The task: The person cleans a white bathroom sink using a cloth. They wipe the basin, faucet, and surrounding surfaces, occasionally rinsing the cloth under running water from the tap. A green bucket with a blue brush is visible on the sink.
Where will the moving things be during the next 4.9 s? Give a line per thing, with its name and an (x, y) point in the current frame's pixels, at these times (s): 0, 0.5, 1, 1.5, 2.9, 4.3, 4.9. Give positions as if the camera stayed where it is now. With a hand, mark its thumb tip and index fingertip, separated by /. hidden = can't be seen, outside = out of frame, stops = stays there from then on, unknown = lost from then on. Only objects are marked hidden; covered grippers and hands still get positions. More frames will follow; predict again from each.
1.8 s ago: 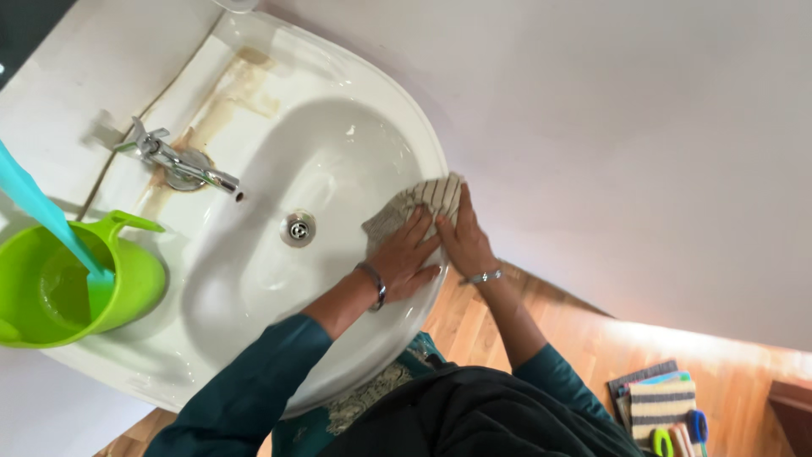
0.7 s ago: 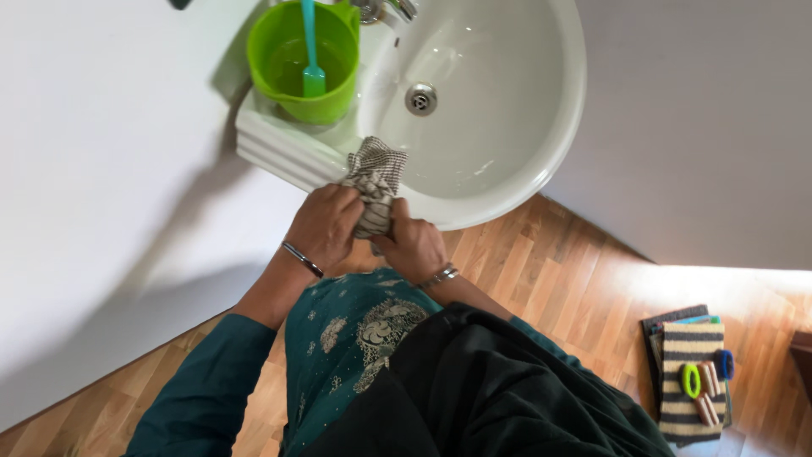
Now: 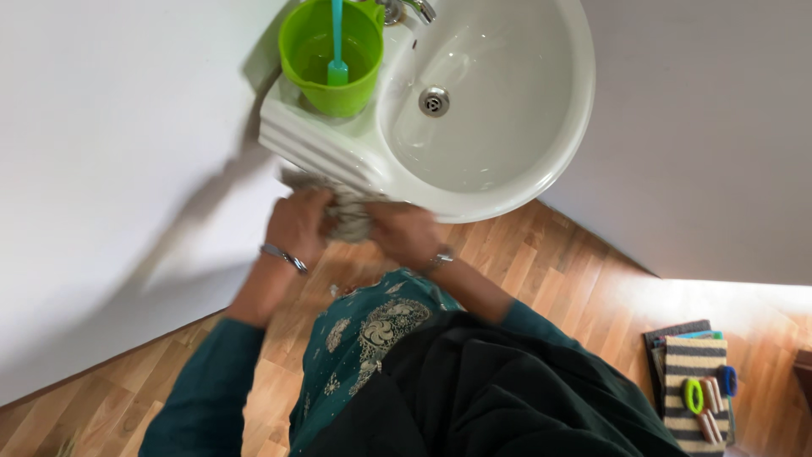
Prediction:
striped beige cleaning cloth: (346, 209) (415, 183) (400, 136) (431, 32) (505, 86) (494, 22) (435, 150)
left hand: (333, 219)/(331, 199) (405, 232)/(414, 194) (408, 167)/(397, 126) (422, 87)/(423, 57) (452, 102)/(465, 83) (505, 83)/(494, 53) (453, 178)/(431, 164)
right hand: (371, 223)/(364, 207) (421, 220)/(424, 180) (402, 144)/(390, 122) (437, 50)/(445, 22) (584, 90)/(571, 79) (509, 30)/(507, 11) (440, 195)/(430, 174)

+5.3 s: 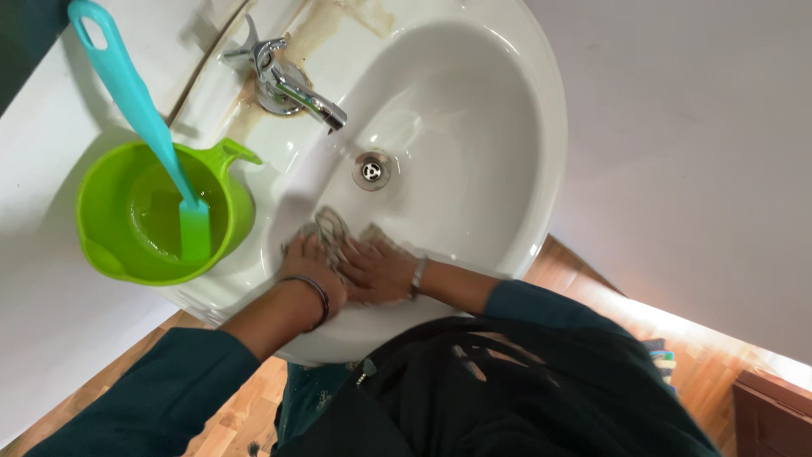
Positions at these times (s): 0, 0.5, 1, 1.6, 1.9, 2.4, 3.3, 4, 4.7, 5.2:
striped beige cleaning cloth: (335, 239) (392, 152) (347, 33) outside outside (539, 61) (446, 296) (278, 311) (284, 318) (327, 244)
left hand: (345, 291)/(329, 264) (391, 191)/(384, 188) (418, 133)/(414, 86) (409, 43)/outside (439, 32)/outside (517, 138)/(558, 77) (410, 365)/(449, 342) (227, 370)/(226, 363) (283, 387)/(284, 348) (314, 284)/(313, 261)
right hand: (345, 298)/(335, 261) (413, 159)/(403, 147) (339, 65)/(315, 47) outside outside (539, 103)/(567, 66) (427, 333)/(449, 308) (240, 345)/(233, 344) (302, 388)/(318, 345) (321, 302)/(316, 277)

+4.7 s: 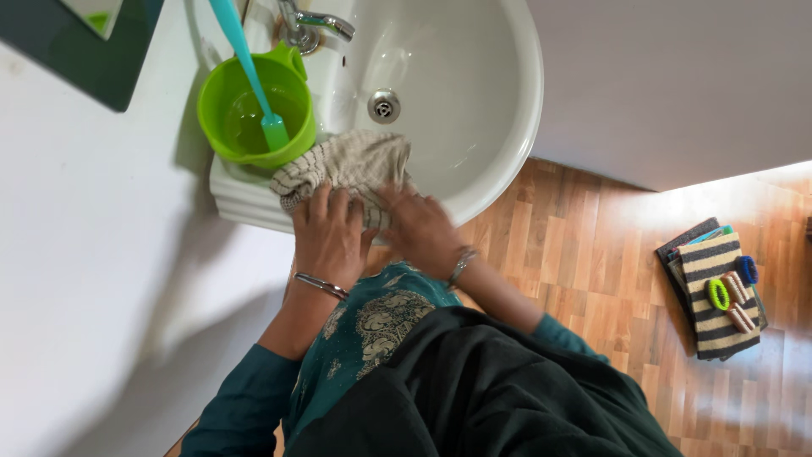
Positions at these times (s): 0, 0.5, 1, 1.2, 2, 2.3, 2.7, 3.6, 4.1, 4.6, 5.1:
striped beige cleaning cloth: (349, 169) (362, 150) (362, 62) (340, 61) (329, 42) outside outside (355, 143) outside (357, 26) (419, 151)
left hand: (369, 230)/(358, 198) (363, 182)/(355, 171) (341, 75)/(330, 50) (378, 85)/(342, 57) (394, 76)/(372, 45) (392, 62)/(366, 26) (392, 84)/(367, 44) (411, 130)/(394, 103) (405, 109)/(401, 78) (375, 57)/(345, 14) (408, 173)/(402, 160)
right hand: (385, 234)/(385, 187) (375, 200)/(363, 187) (343, 103)/(341, 59) (340, 115)/(333, 75) (351, 97)/(330, 66) (347, 22)/outside outside (390, 213)/(383, 209) (329, 36)/outside (365, 41)/(354, 19) (439, 186)/(426, 179)

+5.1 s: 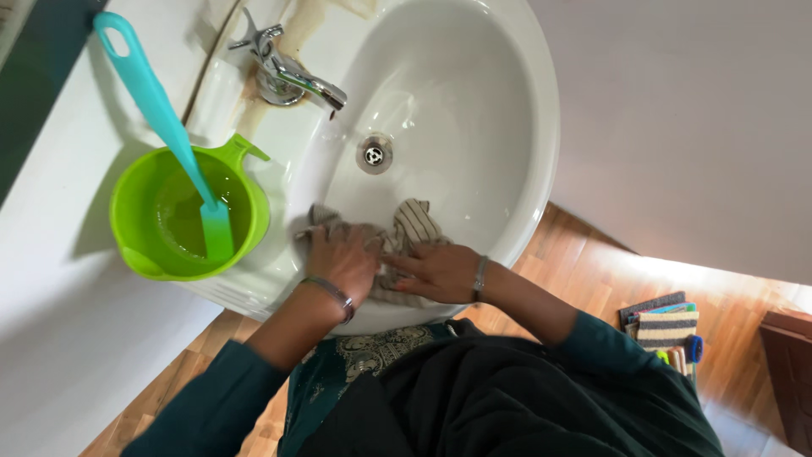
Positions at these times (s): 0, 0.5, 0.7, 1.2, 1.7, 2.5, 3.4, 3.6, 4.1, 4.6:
striped beige cleaning cloth: (391, 239) (401, 131) (410, 74) (452, 163) (425, 244) (424, 1) (353, 197) (363, 149) (424, 202) (475, 255)
left hand: (373, 267)/(372, 244) (390, 190)/(393, 150) (420, 143)/(413, 100) (444, 232)/(442, 212) (434, 301)/(428, 270) (383, 149)/(369, 99) (384, 283)/(363, 257) (378, 243)/(360, 206) (405, 270)/(385, 246) (443, 303)/(447, 278)
right hand: (402, 290)/(395, 263) (411, 189)/(398, 154) (431, 117)/(413, 80) (443, 229)/(460, 197) (448, 279)/(450, 252) (387, 55)/outside (363, 255)/(332, 219) (364, 203)/(343, 163) (389, 252)/(404, 227) (461, 284)/(485, 251)

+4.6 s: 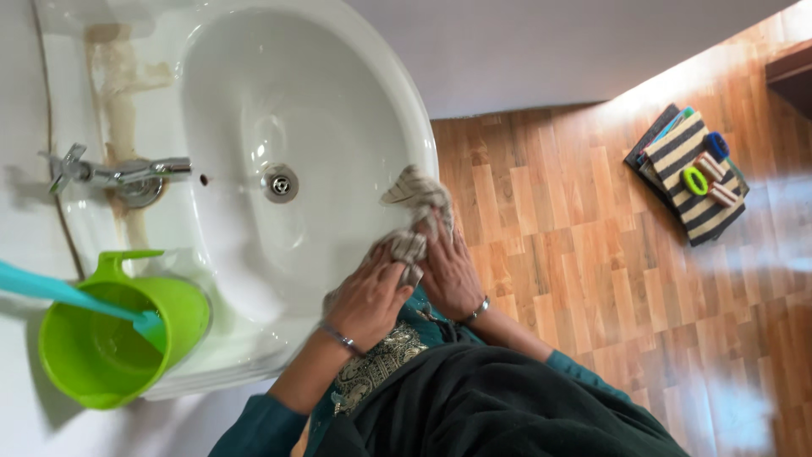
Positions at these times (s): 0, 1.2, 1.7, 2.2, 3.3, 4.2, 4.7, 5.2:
striped beige cleaning cloth: (412, 226) (274, 40) (390, 165) (361, 264) (174, 360) (345, 285) (368, 260) (407, 145)
left hand: (411, 285)/(402, 261) (308, 89)/(279, 57) (413, 213)/(400, 166) (368, 298)/(353, 300) (186, 420)/(128, 413) (353, 320)/(333, 279) (386, 288)/(372, 250) (405, 161)/(389, 126)
right hand: (417, 258)/(420, 216) (279, 28)/outside (403, 167)/(415, 124) (362, 284)/(396, 246) (217, 381)/(189, 370) (361, 323)/(349, 281) (387, 297)/(385, 252) (406, 153)/(403, 112)

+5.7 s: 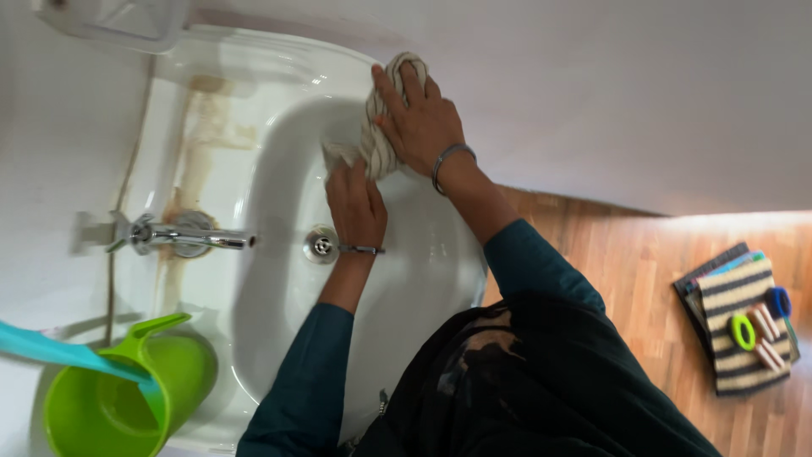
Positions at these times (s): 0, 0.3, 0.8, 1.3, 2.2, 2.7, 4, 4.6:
striped beige cleaning cloth: (381, 127) (290, 65) (212, 71) (207, 72) (235, 52) (348, 104) (338, 138) (286, 335)
left hand: (370, 184)/(361, 161) (302, 106)/(259, 69) (241, 136)/(197, 99) (241, 113)/(206, 90) (260, 97)/(233, 48) (364, 131)/(366, 110) (360, 205)/(349, 176) (379, 363)/(364, 342)
right hand: (377, 118)/(378, 64) (287, 55)/(282, 9) (221, 129)/(188, 97) (212, 102)/(190, 71) (246, 45)/(263, 3) (382, 116)/(405, 60) (333, 168)/(310, 130) (306, 390)/(259, 352)

